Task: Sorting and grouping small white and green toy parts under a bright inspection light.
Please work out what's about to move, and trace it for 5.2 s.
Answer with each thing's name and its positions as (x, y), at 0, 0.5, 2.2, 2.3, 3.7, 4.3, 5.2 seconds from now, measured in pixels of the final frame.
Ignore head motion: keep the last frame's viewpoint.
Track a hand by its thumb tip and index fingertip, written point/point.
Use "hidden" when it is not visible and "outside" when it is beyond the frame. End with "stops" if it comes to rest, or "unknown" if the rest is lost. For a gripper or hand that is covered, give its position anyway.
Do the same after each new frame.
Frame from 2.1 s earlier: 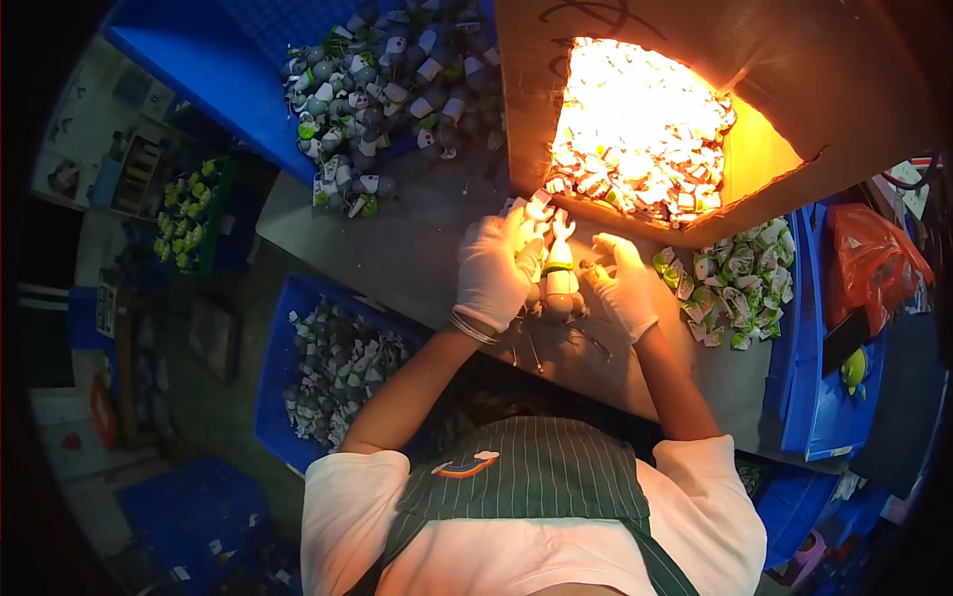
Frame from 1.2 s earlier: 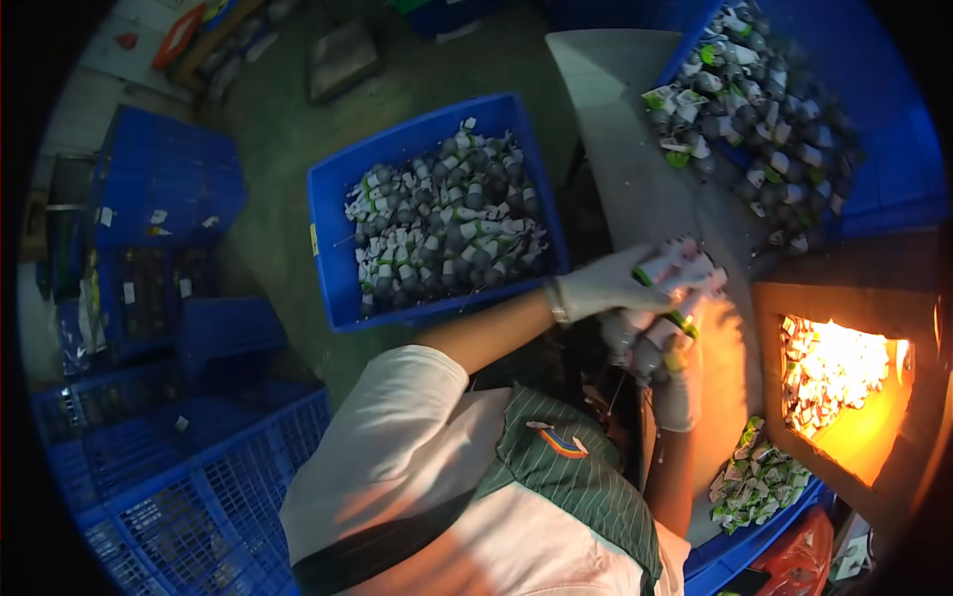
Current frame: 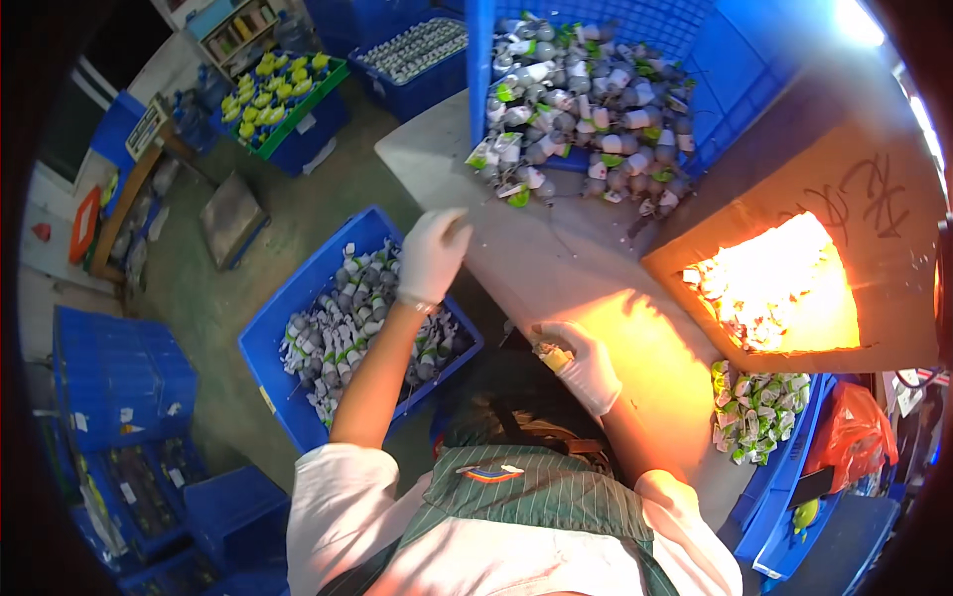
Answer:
gray and white toy arm body with string: hidden hidden (624, 316) (626, 320) (628, 338) (627, 337) (578, 320)
white and green plastic shell: hidden hidden (658, 290) (660, 294) (646, 328) (647, 325) (597, 289)
left hand: (464, 229)/(461, 209) (546, 209)/(529, 192) (642, 284)/(639, 293) (646, 287)/(642, 294) (637, 347)/(647, 323) (635, 346)/(646, 318) (603, 310)/(599, 292)
right hand: (537, 352)/(538, 328) (599, 373)/(594, 357) (619, 330)/(626, 314) (629, 326)/(638, 310) (665, 345)/(649, 342) (657, 335)/(655, 332) (718, 247)/(723, 241)

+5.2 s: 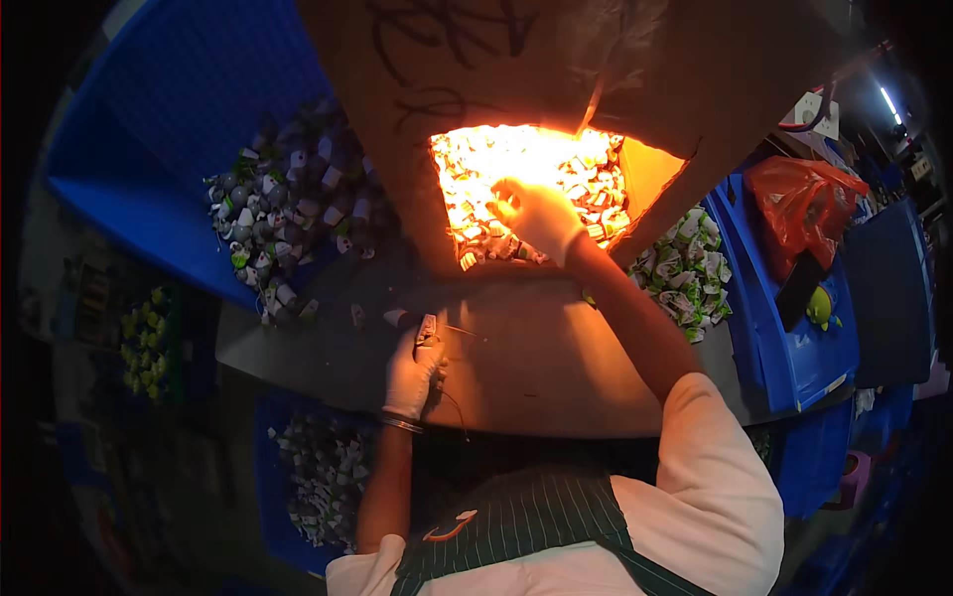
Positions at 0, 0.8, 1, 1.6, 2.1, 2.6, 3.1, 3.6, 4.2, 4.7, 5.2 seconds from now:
gray and white toy arm body with string: (433, 367) (448, 365) (437, 371) (429, 374) (473, 391) (495, 383) (504, 370) (493, 371) (483, 364) (477, 372) (481, 385)
white and green plastic shell: (427, 331) (443, 340) (437, 344) (434, 346) (472, 349) (497, 338) (499, 342) (487, 338) (483, 328) (480, 341) (491, 358)
white toy hand: hidden hidden hidden hidden hidden (523, 317) (524, 307) (497, 303) (490, 288) (491, 300) (512, 328)
white and green plastic cover: hidden hidden hidden hidden hidden hidden hidden hidden (504, 337) (494, 348) (499, 364)
left hand: (444, 344)/(435, 328) (449, 356)/(449, 349) (445, 358)/(450, 357) (445, 358)/(453, 357) (480, 366)/(486, 360) (508, 363)/(502, 341) (512, 366)/(499, 331) (498, 365)/(492, 348) (502, 353)/(487, 331) (496, 367)/(480, 338) (503, 376)/(492, 350)
right hand: (491, 205)/(495, 192) (534, 127)/(539, 133) (554, 109)/(556, 114) (541, 135)/(543, 138) (506, 179)/(508, 175) (510, 331)/(507, 314) (510, 326)/(511, 308) (582, 295)/(595, 281) (503, 339)/(505, 331) (495, 346)/(489, 323) (485, 364)/(492, 345)

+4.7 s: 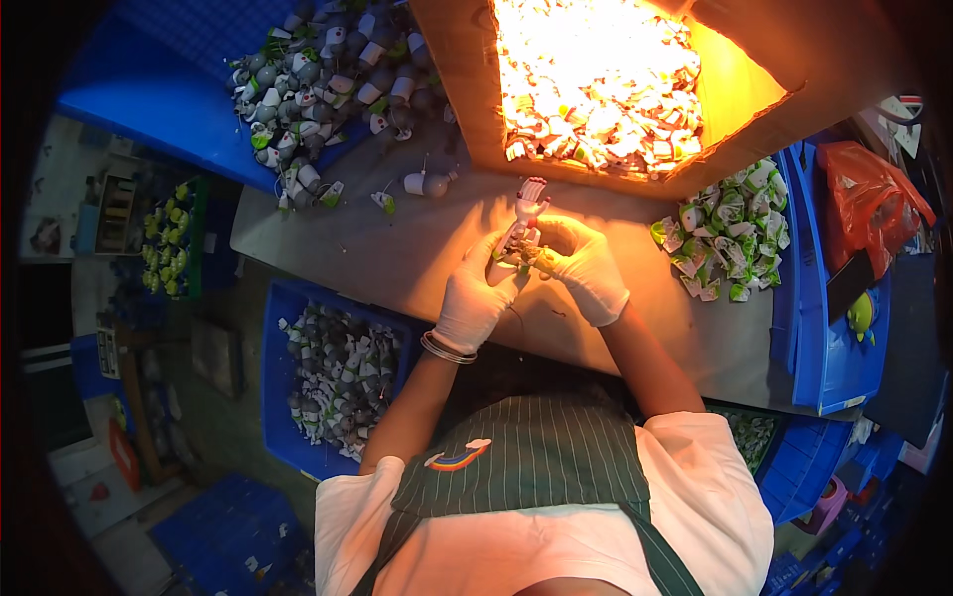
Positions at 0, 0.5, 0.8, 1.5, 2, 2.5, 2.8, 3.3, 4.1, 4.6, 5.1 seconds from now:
gray and white toy arm body with string: (502, 273) (505, 288) (497, 297) (479, 318) (493, 271) (493, 271) (493, 271) (493, 271) hidden hidden hidden
gray and white toy arm body with string: (424, 185) (424, 185) (424, 185) (424, 185) (447, 219) (476, 264) (492, 276) (487, 277) (479, 271) (482, 272) (485, 283)
white and green plastic shell: (511, 241) (520, 261) (510, 275) (503, 261) (496, 226) (496, 226) (496, 226) (496, 226) (496, 226) (496, 226) hidden
white and green plastic shell: (384, 201) (384, 201) (384, 201) (384, 201) (384, 201) (503, 228) (520, 233) (518, 223) (496, 246) (494, 245) (489, 255)
white toy hand: (530, 198) (549, 232) (550, 271) (512, 225) (511, 197) stops
white and green plastic cover: (526, 250) (528, 270) (521, 261) (505, 241) (495, 228) (495, 228) (495, 228) (495, 228) hidden hidden hidden
left hand: (524, 273)/(511, 239) (530, 285)/(522, 254) (515, 279)/(507, 254) (506, 252)/(515, 274) (445, 186)/(431, 176) (496, 273)/(484, 230) (511, 287)/(512, 250) (479, 285)/(491, 260) (498, 273)/(491, 251) (498, 266)/(493, 241) (511, 274)/(496, 253)
right hand: (528, 248)/(525, 223) (513, 268)/(524, 248) (549, 231)/(530, 275) (535, 244)/(525, 220) (549, 249)/(543, 226) (525, 219)/(506, 217) (525, 227)/(514, 230) (534, 207)/(525, 213) (516, 234)/(510, 234) (517, 248)/(509, 264) (509, 240)/(510, 234)

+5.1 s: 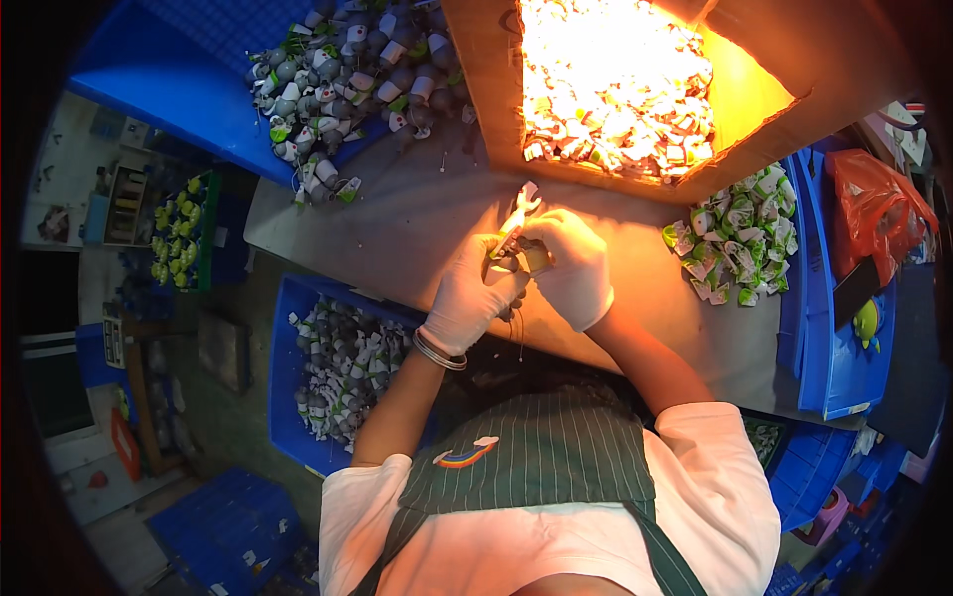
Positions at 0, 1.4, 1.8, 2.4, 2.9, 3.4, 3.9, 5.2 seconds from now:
gray and white toy arm body with string: (500, 280) (506, 276) (516, 283) (518, 282) (523, 276) (523, 272) (516, 257) hidden
white and green plastic shell: (503, 253) (511, 235) (525, 238) (527, 240) (530, 244) (536, 228) (525, 216) (502, 270)
white toy hand: hidden hidden (573, 211) (561, 209) (568, 204) (558, 190) (542, 176) (549, 244)
white and green plastic cover: hidden hidden hidden hidden hidden hidden (544, 232) (505, 268)
left hand: (525, 272)/(511, 251) (521, 253)/(525, 245) (536, 257)/(535, 240) (540, 264)/(534, 223) (544, 273)/(537, 237) (543, 254)/(538, 244) (543, 243)/(530, 214) (525, 278)/(518, 249)
right hand: (524, 238)/(526, 232) (614, 123)/(599, 109) (555, 225)/(548, 190) (543, 223)/(548, 193) (552, 225)/(561, 193) (653, 236)/(661, 232) (545, 248)/(556, 225) (572, 198)/(537, 247)

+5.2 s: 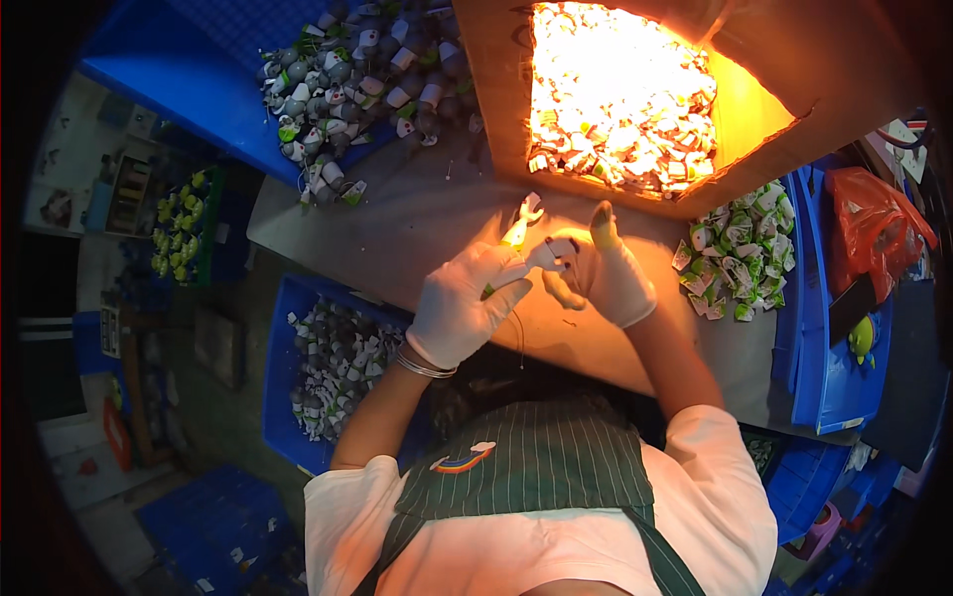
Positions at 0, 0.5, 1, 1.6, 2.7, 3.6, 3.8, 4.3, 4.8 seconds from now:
gray and white toy arm body with string: hidden (475, 329) (478, 296) (482, 259) stops
gray and white toy arm body with string: hidden hidden hidden hidden (504, 263) (498, 265) (496, 267) (505, 268) (518, 289)
white and green plastic shell: (505, 277) (508, 251) (511, 234) stops
white and green plastic shell: hidden hidden hidden hidden (532, 241) (511, 240) (507, 240) (513, 245) (529, 244)
white toy hand: (552, 253) (541, 227) (533, 210) stops
white and green plastic cover: (508, 276) hidden hidden (506, 228) stops
left hand: (527, 286)/(521, 257) (520, 277)/(522, 298) (522, 233)/(514, 215) (420, 149)/(411, 152) (520, 268)/(513, 232) (514, 263)/(504, 236) (515, 266)/(502, 241) (526, 268)/(515, 229) (540, 263)/(541, 238)
right hand: (576, 209)/(540, 256) (545, 274)/(535, 266) (549, 260)/(548, 246) (562, 252)/(560, 243) (545, 229)/(534, 222) (532, 239)/(520, 243) (523, 242)/(524, 233) (525, 244)/(521, 225) (623, 68)/(634, 75)

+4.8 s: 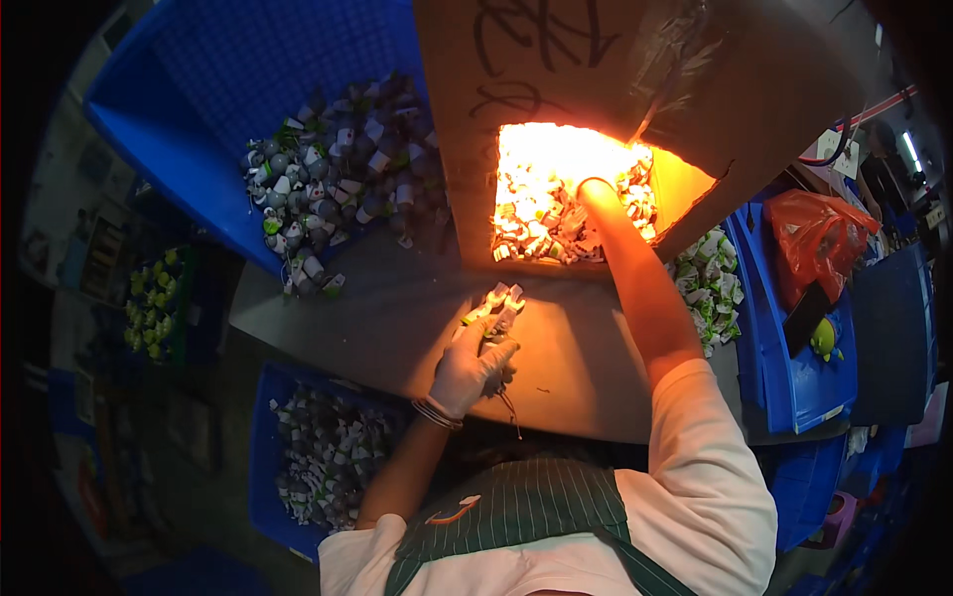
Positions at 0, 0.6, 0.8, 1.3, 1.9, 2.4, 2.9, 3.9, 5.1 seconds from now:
gray and white toy arm body with string: (493, 365) (492, 358) (499, 360) (498, 366) (508, 365) (493, 350) (492, 350) (456, 412) (461, 343)
white and green plastic shell: (499, 325) (497, 318) (505, 322) (506, 333) (519, 325) (500, 312) (500, 321) hidden (472, 314)
white toy hand: hidden (526, 292) (528, 294) (531, 295) (538, 293) (513, 276) (526, 283) hidden (488, 290)
white and green plastic cover: hidden hidden hidden hidden hidden (518, 319) (514, 330) hidden (472, 314)
left hand: (511, 340)/(508, 317) (510, 335)/(508, 321) (522, 340)/(515, 322) (521, 355)/(509, 316) (527, 350)/(522, 332) (518, 337)/(501, 308) (518, 341)/(506, 306) (498, 369)/(497, 377) (368, 187)/(376, 196)
right hand: (567, 151)/(578, 156) (524, 302)/(516, 279) (521, 307)/(520, 285) (519, 309)/(522, 293) (624, 315)/(617, 305) (519, 329)/(521, 303) (517, 326)/(512, 301) (522, 355)/(510, 351) (538, 326)/(537, 313)

